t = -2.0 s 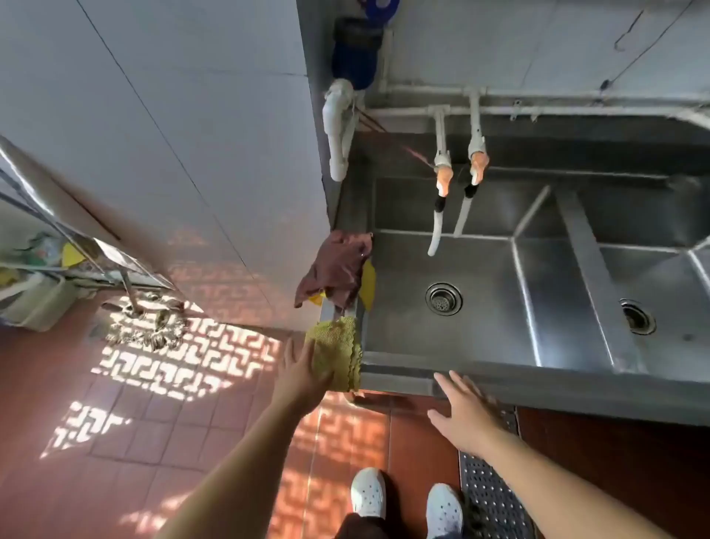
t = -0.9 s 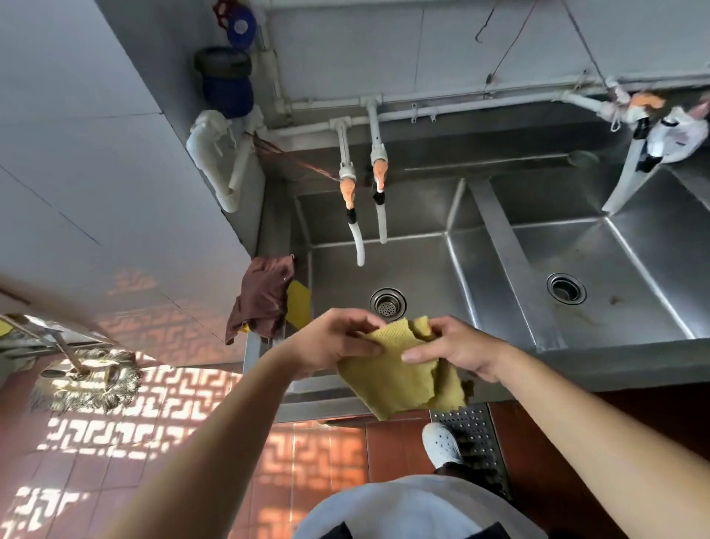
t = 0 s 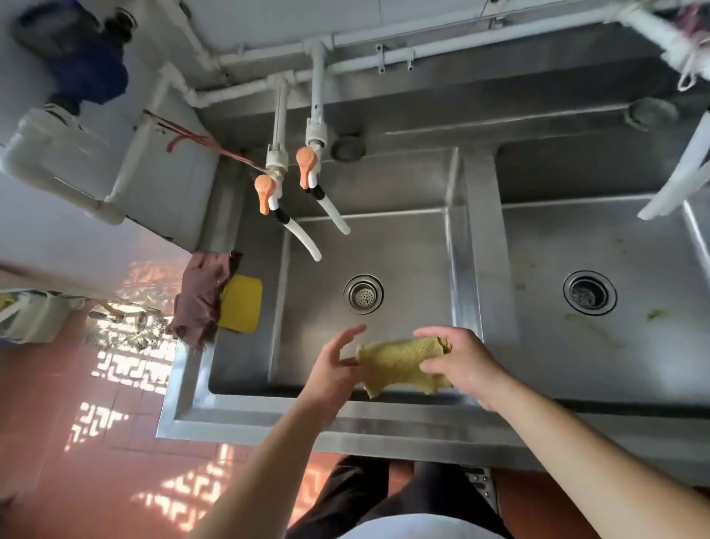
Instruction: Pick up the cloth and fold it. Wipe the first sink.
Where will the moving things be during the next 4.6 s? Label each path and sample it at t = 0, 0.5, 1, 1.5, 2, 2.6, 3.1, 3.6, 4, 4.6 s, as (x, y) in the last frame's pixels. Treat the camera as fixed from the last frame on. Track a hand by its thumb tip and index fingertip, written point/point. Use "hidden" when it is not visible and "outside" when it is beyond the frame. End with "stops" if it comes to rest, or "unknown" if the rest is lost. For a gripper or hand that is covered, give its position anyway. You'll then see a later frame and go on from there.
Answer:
olive-yellow frayed cloth: (402, 365) (397, 341) (394, 338) (411, 301) (356, 274) (417, 299) (387, 224) (426, 218) (428, 239) (434, 321)
left hand: (372, 380)/(370, 330) (367, 340)/(378, 330) (379, 358)/(390, 327) (406, 308)/(398, 307) (356, 267)/(357, 270) (418, 329)/(425, 318) (385, 238)/(386, 231) (448, 232)/(436, 214) (445, 262)/(447, 238) (452, 351)/(452, 332)
right hand: (423, 368)/(410, 332) (422, 346)/(423, 342) (405, 331)/(398, 324) (431, 273)/(427, 267) (443, 214)/(456, 182) (451, 211)/(463, 188) (453, 210)/(463, 186) (452, 207)/(463, 185) (452, 210)/(463, 184) (454, 214)/(463, 178)

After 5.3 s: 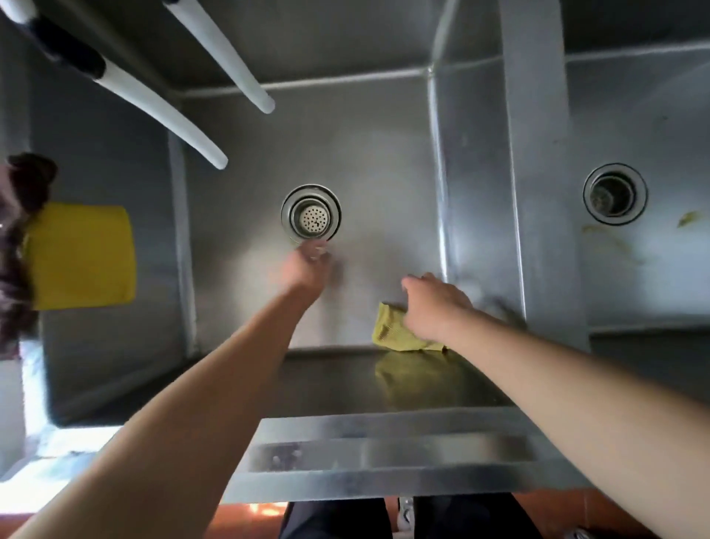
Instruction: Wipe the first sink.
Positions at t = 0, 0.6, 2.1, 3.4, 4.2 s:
olive-yellow frayed cloth: (404, 331) (399, 312) (347, 246) (366, 90) (280, 316)
left hand: (322, 260)/(321, 246) (288, 269)/(254, 238) (252, 266)/(238, 235) (244, 302)/(222, 268) (232, 290)/(233, 273)
right hand: (410, 309)/(407, 294) (391, 303)/(401, 300) (357, 264)/(335, 253) (338, 123)/(340, 85) (283, 328)/(282, 321)

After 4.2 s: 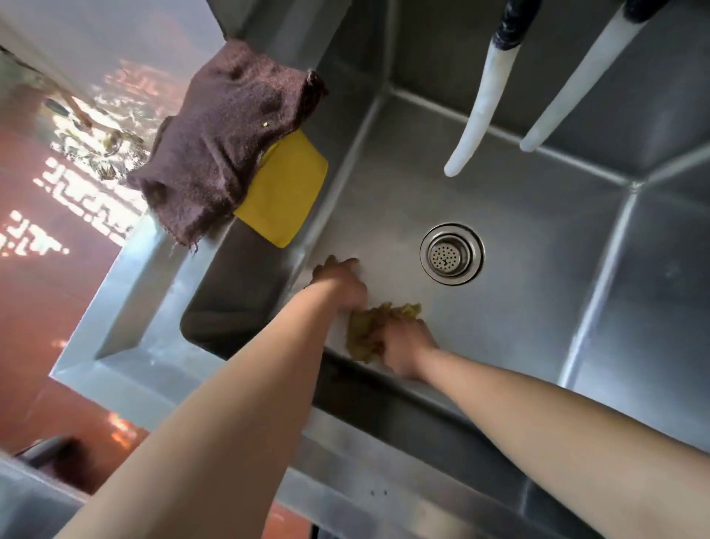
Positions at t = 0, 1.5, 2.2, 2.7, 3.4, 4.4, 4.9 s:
olive-yellow frayed cloth: (375, 330) (389, 299) (430, 102) (397, 118) (326, 288) (361, 371) (441, 377)
left hand: (354, 282)/(356, 265) (373, 331)/(406, 300) (415, 109)/(420, 84) (429, 148)/(421, 112) (323, 317)/(344, 286) (393, 380)/(367, 372) (462, 371)/(476, 377)
right hand: (375, 344)/(370, 335) (446, 338)/(515, 287) (429, 322)/(505, 268) (426, 319)/(509, 266) (423, 346)/(457, 312) (543, 430)/(544, 447) (543, 437)/(543, 417)

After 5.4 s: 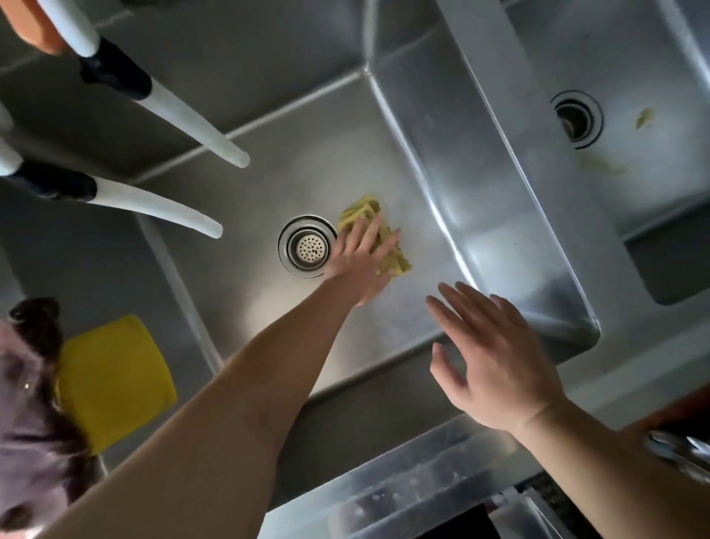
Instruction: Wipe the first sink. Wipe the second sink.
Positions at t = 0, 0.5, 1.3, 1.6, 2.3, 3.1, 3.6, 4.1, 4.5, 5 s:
olive-yellow frayed cloth: (373, 233) (299, 295) (344, 372) (360, 314) outside outside outside outside (643, 21) (592, 42)
left hand: (392, 267)/(395, 228) (321, 326)/(315, 287) (343, 380)/(337, 374) (348, 327)/(360, 312) outside outside outside outside (650, 29)/(655, 27) (617, 79)/(603, 37)
right hand: (439, 345)/(431, 304) (442, 343)/(439, 308) (442, 341)/(443, 306) (437, 352)/(438, 299) outside outside outside outside (690, 73)/(670, 52) (663, 89)/(649, 60)

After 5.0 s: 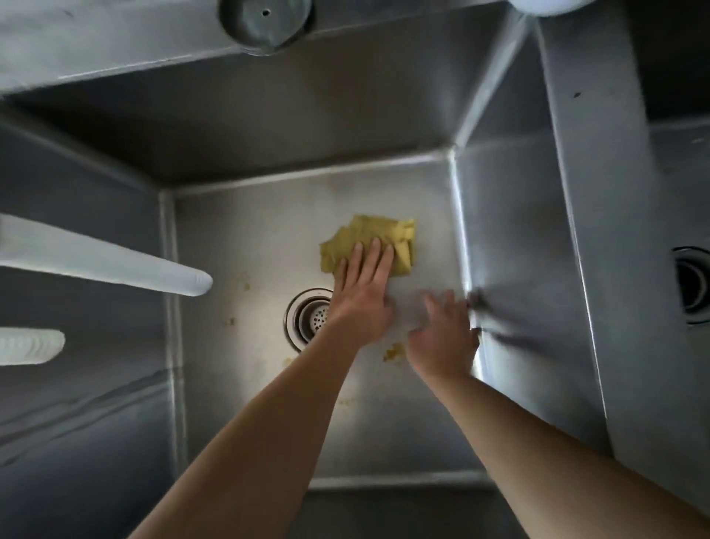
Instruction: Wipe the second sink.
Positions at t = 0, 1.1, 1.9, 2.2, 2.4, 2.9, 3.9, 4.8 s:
olive-yellow frayed cloth: (369, 244) (326, 479) (415, 167) (406, 238) (423, 329) (351, 415) (262, 213) (236, 468)
left hand: (388, 293)/(384, 243) (257, 442)/(211, 399) (277, 416)/(211, 392) (276, 420)/(209, 392) (276, 422)/(209, 394) (259, 423)/(207, 393) outside (13, 463)/outside
right hand: (420, 330)/(429, 286) (359, 490)/(339, 472) (404, 201)/(405, 163) (419, 271)/(414, 237) (426, 364)/(420, 324) (326, 426)/(334, 416) (244, 241)/(257, 201) (254, 453)/(243, 461)

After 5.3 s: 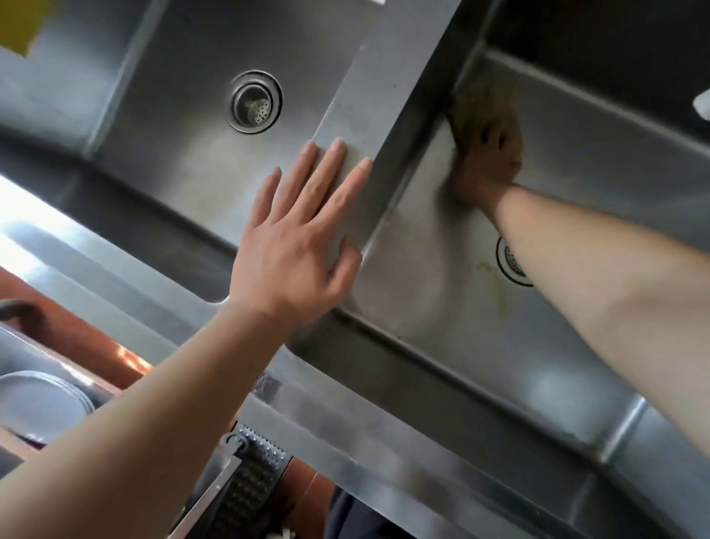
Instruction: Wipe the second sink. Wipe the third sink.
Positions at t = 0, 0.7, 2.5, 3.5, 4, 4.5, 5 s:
olive-yellow frayed cloth: (484, 117) (374, 308) (601, 304) (576, 386) outside outside outside
left hand: (346, 240)/(357, 161) (334, 236)/(358, 157) (339, 233)/(359, 162) (339, 244)/(357, 172) outside unknown
right hand: (458, 167)/(475, 130) (393, 327)/(368, 320) (617, 290)/(609, 302) (601, 392)/(580, 381) outside outside outside

